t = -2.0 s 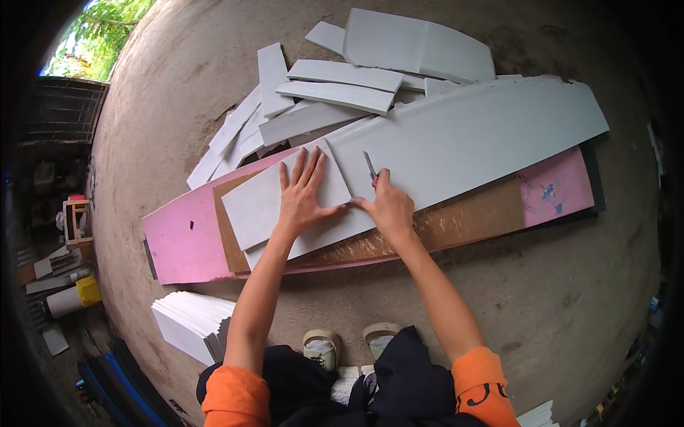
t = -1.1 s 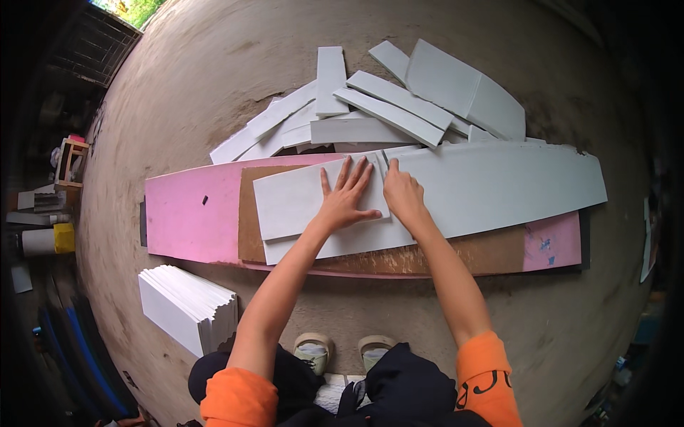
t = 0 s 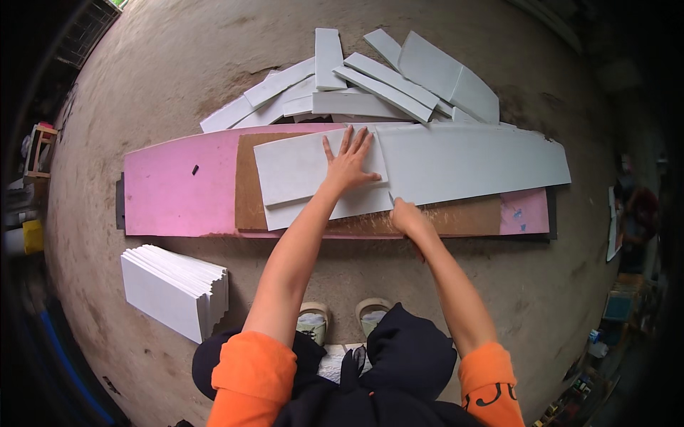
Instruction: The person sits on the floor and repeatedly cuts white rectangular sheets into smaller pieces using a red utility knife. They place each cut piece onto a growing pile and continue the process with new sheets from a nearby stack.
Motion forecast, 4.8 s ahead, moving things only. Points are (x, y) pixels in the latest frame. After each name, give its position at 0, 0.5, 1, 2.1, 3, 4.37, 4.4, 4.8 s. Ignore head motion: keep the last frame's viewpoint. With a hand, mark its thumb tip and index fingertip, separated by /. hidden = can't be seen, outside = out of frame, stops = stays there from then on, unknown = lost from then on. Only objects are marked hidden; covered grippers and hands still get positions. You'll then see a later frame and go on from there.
red utility knife: (407, 222) (415, 205) (421, 205) (494, 192) (419, 219) (462, 211) (469, 205) (429, 144)
white rectangular foam template: (315, 168) (256, 164) (213, 162) stops
long white foam sheet: (444, 165) (444, 165) (424, 162) (474, 169) (443, 164) (485, 164) stops
white rectangular foam panel: hidden hidden hidden hidden hidden (323, 93) (329, 77) (344, 108)
left hand: (378, 180)/(371, 134) (315, 181)/(314, 165) (362, 157)/(357, 125) (398, 187)/(411, 174) (404, 187)/(407, 177) (258, 77)/(241, 76) (234, 75)/(221, 75) (349, 196)/(320, 176)
right hand: (394, 210)/(399, 207) (407, 193)/(412, 194) (415, 192)/(422, 190) (491, 205)/(496, 190) (418, 223)/(427, 219) (453, 189)/(451, 201) (462, 177)/(457, 190) (408, 127)/(417, 127)

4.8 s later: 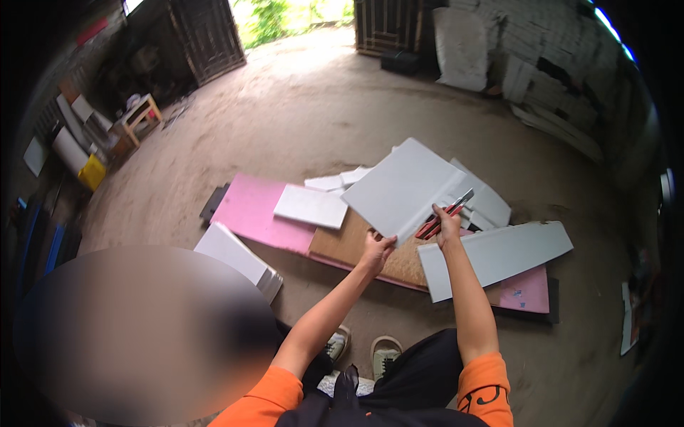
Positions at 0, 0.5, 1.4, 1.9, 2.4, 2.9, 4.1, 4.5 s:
red utility knife: (444, 217) (443, 233) (403, 236) (402, 246) (403, 245) (402, 245) (396, 238) (395, 238)
white rectangular foam template: (311, 206) (316, 211) (363, 229) (363, 237) stops
white rectangular foam panel: (403, 190) (399, 227) (377, 224) (378, 224) (377, 223) (375, 222) (382, 215) (384, 215)
left hand: (396, 236)/(381, 226) (334, 228)/(327, 239) (350, 261)/(345, 248) (347, 271)/(346, 255) (350, 270)/(348, 255) (350, 271)/(349, 255) (357, 260)/(342, 243) (356, 261)/(342, 239)
right hand: (433, 206)/(438, 207) (429, 235)/(434, 230) (390, 236)/(392, 236) (391, 249)/(393, 247) (393, 251)/(396, 248) (391, 250)/(395, 249) (387, 251)/(389, 237) (387, 252)/(388, 238)

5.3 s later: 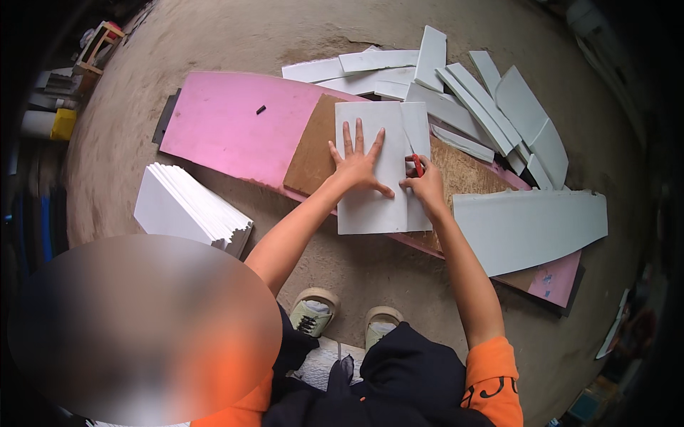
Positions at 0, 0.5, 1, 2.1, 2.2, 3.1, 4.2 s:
red utility knife: (417, 163) (417, 130) (416, 142) (404, 296) (406, 295) (411, 172) (439, 179)
left hand: (388, 201)/(381, 129) (386, 197)/(379, 126) (391, 201)/(387, 128) (388, 194)/(385, 120) (388, 196)/(382, 123) (388, 196)/(386, 124) (406, 173)/(385, 125)
right hand: (401, 184)/(407, 162) (410, 134)/(417, 128) (408, 117)/(409, 126) (403, 297)/(407, 285) (402, 302)/(408, 297) (408, 159)/(411, 158) (424, 175)/(435, 183)

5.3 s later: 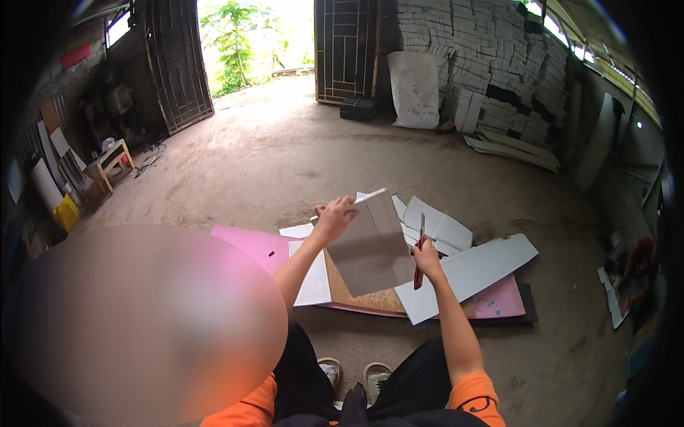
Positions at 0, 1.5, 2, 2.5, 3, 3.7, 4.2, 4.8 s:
red utility knife: (420, 256) (399, 278) (380, 309) (407, 282) (421, 248) (444, 262) (367, 271) (368, 275)
white rectangular foam panel: (367, 244) (369, 259) (362, 252) (359, 245) (360, 241) (305, 214) (300, 239) (240, 264)
narrow white foam strip: hidden hidden hidden (389, 246) (391, 221) (457, 236) (414, 242) (414, 242)
left hand: (356, 213)/(352, 203) (377, 244)/(383, 238) (371, 246)/(385, 237) (369, 238)/(378, 229) (344, 223)/(349, 206) (260, 219)/(251, 219) (279, 254)/(269, 249) (250, 295)/(234, 296)
right hand: (413, 246)/(420, 244) (388, 251)/(391, 257) (374, 297)/(376, 299) (405, 286)/(407, 291) (411, 256)/(414, 256) (442, 247)/(440, 250) (370, 283)/(374, 274) (270, 273)/(271, 263)

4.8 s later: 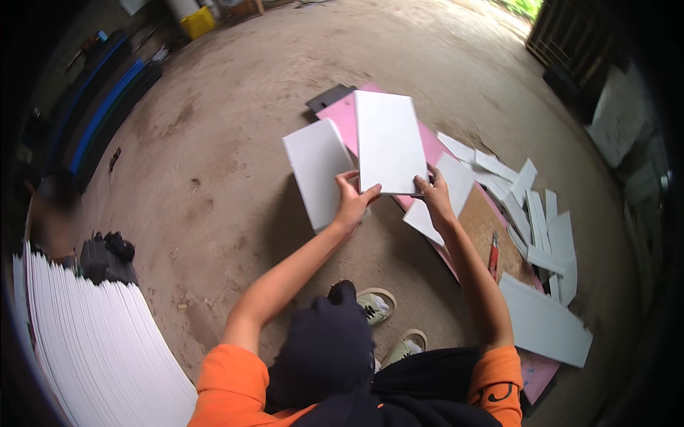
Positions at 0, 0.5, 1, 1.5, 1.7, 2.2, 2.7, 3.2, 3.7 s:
red utility knife: (494, 256) (494, 256) (494, 256) (494, 256) (494, 249) (535, 332) (522, 285) (508, 257) (533, 299)
white rectangular foam template: (446, 192) (446, 192) (446, 192) (446, 192) (446, 192) (446, 192) (446, 192) (444, 201) (479, 235)
long white foam sheet: (543, 322) (543, 322) (543, 322) (543, 322) (543, 322) (535, 322) (531, 280) (535, 268) (535, 268)
white rectangular foam panel: (389, 143) (323, 172) stops
left hand: (379, 185)/(356, 173) (333, 205)/(298, 185) (381, 210)/(376, 183) (445, 258)/(458, 243) (448, 255)/(459, 241) (502, 291)/(508, 277) (471, 223)/(480, 214) (440, 209)/(431, 175) (489, 222)/(488, 213)
right hand: (416, 177)/(422, 166) (360, 192)/(372, 173) (420, 209)/(423, 200) (483, 268)/(497, 256) (487, 269)/(500, 254) (523, 339)/(534, 338) (507, 298)/(520, 292) (492, 275)/(506, 264) (518, 312)/(531, 308)

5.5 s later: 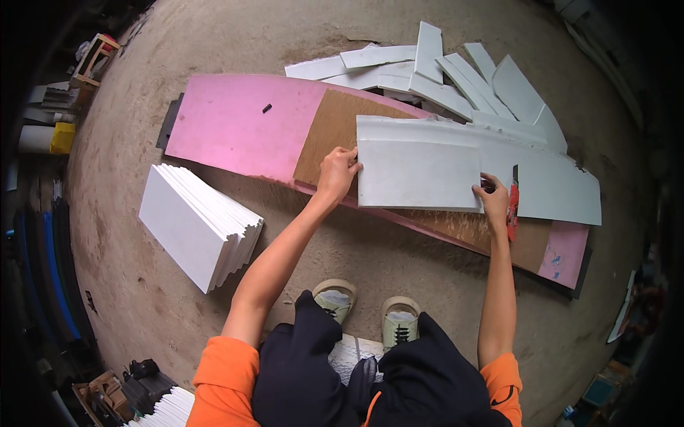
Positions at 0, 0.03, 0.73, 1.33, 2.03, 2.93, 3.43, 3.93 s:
red utility knife: (513, 203) (513, 203) (513, 203) (513, 203) (513, 203) (513, 203) (503, 177) (476, 159)
white rectangular foam template: (418, 175) (419, 176) (421, 172) (403, 168) (404, 169) (411, 168) (405, 166) (398, 168)
left hand: (360, 166)/(356, 148) (360, 166)/(357, 148) (367, 162)/(360, 143) (350, 192)/(345, 158) (337, 199)/(348, 170) (445, 210)/(455, 168) (447, 203)/(450, 159) (449, 207)/(453, 157)
right hand: (474, 186)/(482, 174) (474, 186)/(482, 173) (472, 183)/(479, 171) (458, 181)/(467, 170) (457, 185)/(465, 175) (460, 188)/(468, 179) (480, 181)/(486, 177) (459, 165)/(464, 163)

